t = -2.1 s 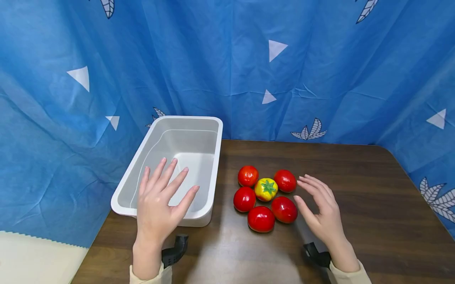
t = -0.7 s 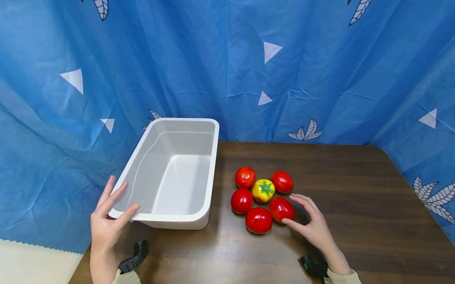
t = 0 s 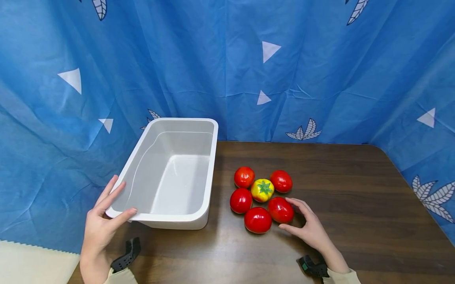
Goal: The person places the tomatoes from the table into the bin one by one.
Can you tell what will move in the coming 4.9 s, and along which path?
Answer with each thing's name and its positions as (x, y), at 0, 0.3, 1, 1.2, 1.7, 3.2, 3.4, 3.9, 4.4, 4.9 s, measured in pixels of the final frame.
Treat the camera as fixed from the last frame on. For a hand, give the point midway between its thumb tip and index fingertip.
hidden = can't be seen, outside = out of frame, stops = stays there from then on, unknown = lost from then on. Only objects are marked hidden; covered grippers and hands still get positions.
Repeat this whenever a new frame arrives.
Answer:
red tomato with yellow top: (280, 210) (280, 210) (282, 207) (285, 200) (280, 189) (221, 187) (212, 190) (195, 196) (167, 206) (167, 206)
right hand: (283, 214) (283, 213) (284, 209) (287, 203) (283, 193) (224, 192) (215, 194) (201, 200) (214, 203) (236, 195)

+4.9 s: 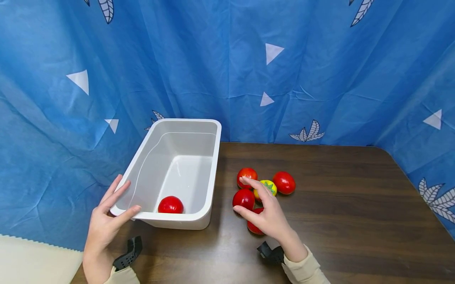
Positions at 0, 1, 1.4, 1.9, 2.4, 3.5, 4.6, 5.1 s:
red tomato with yellow top: (284, 183) (284, 183) (284, 183) (284, 183) (284, 183) (284, 178) (278, 174) (270, 175)
right hand: (238, 196) (286, 174) (289, 176) (288, 182) (285, 184) (287, 179) (283, 176) (273, 179)

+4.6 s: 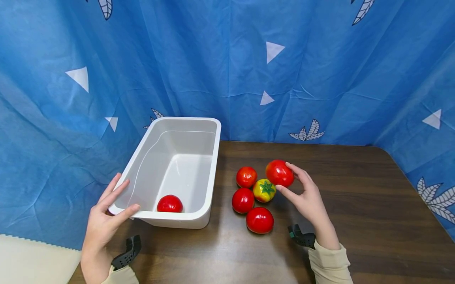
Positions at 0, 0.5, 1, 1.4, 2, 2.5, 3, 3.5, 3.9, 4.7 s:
red tomato with yellow top: (279, 174) (271, 175) (263, 176) (251, 175) (236, 177) (216, 183) (207, 187) (200, 186) (189, 206) (189, 206)
right hand: (283, 176) (274, 178) (266, 179) (254, 181) (238, 182) (218, 189) (208, 193) (205, 194) (208, 193) (215, 191)

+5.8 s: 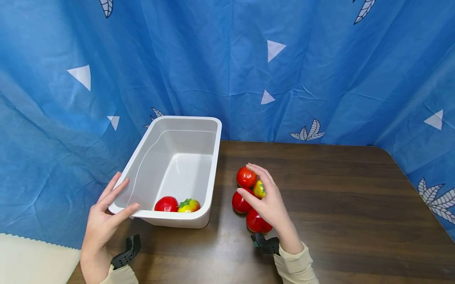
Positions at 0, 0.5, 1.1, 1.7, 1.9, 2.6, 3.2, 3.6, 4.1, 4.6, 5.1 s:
yellow and red tomato with green stem: (260, 189) (260, 189) (260, 189) (260, 189) (260, 189) (260, 189) (260, 189) (260, 189) (265, 188) (269, 182) (271, 177)
right hand: (242, 180) (257, 175) (271, 172) (283, 173) (283, 174) (276, 182) (271, 185) (268, 188) (267, 187) (273, 181) (277, 176)

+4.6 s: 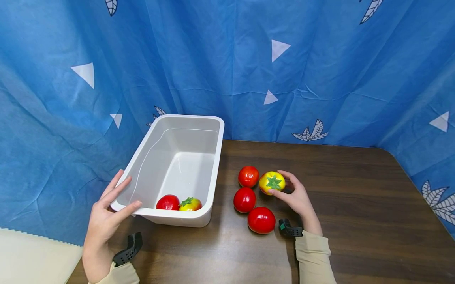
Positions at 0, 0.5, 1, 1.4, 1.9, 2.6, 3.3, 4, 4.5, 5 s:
yellow and red tomato with green stem: (272, 183) (275, 178) (272, 176) (270, 175) (260, 174) (240, 179) (223, 183) (207, 187) (180, 158) (180, 158)
right hand: (275, 181) (279, 176) (277, 175) (274, 173) (265, 174) (243, 180) (225, 183) (213, 188) stops

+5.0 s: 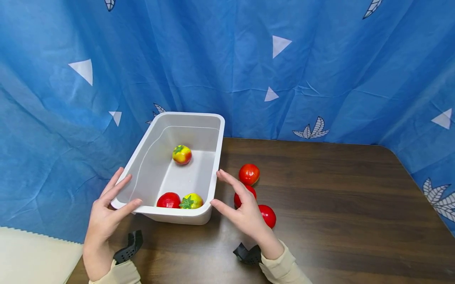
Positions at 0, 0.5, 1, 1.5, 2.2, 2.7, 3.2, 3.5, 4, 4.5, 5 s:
red tomato: (267, 215) (267, 215) (267, 215) (267, 215) (267, 215) (256, 215) (257, 214) (259, 213) (259, 211) (263, 204) (256, 197)
right hand: (215, 188) (225, 193) (234, 198) (243, 203) (253, 207) (251, 209) (252, 210) (253, 210) (256, 209) (259, 202) (251, 195)

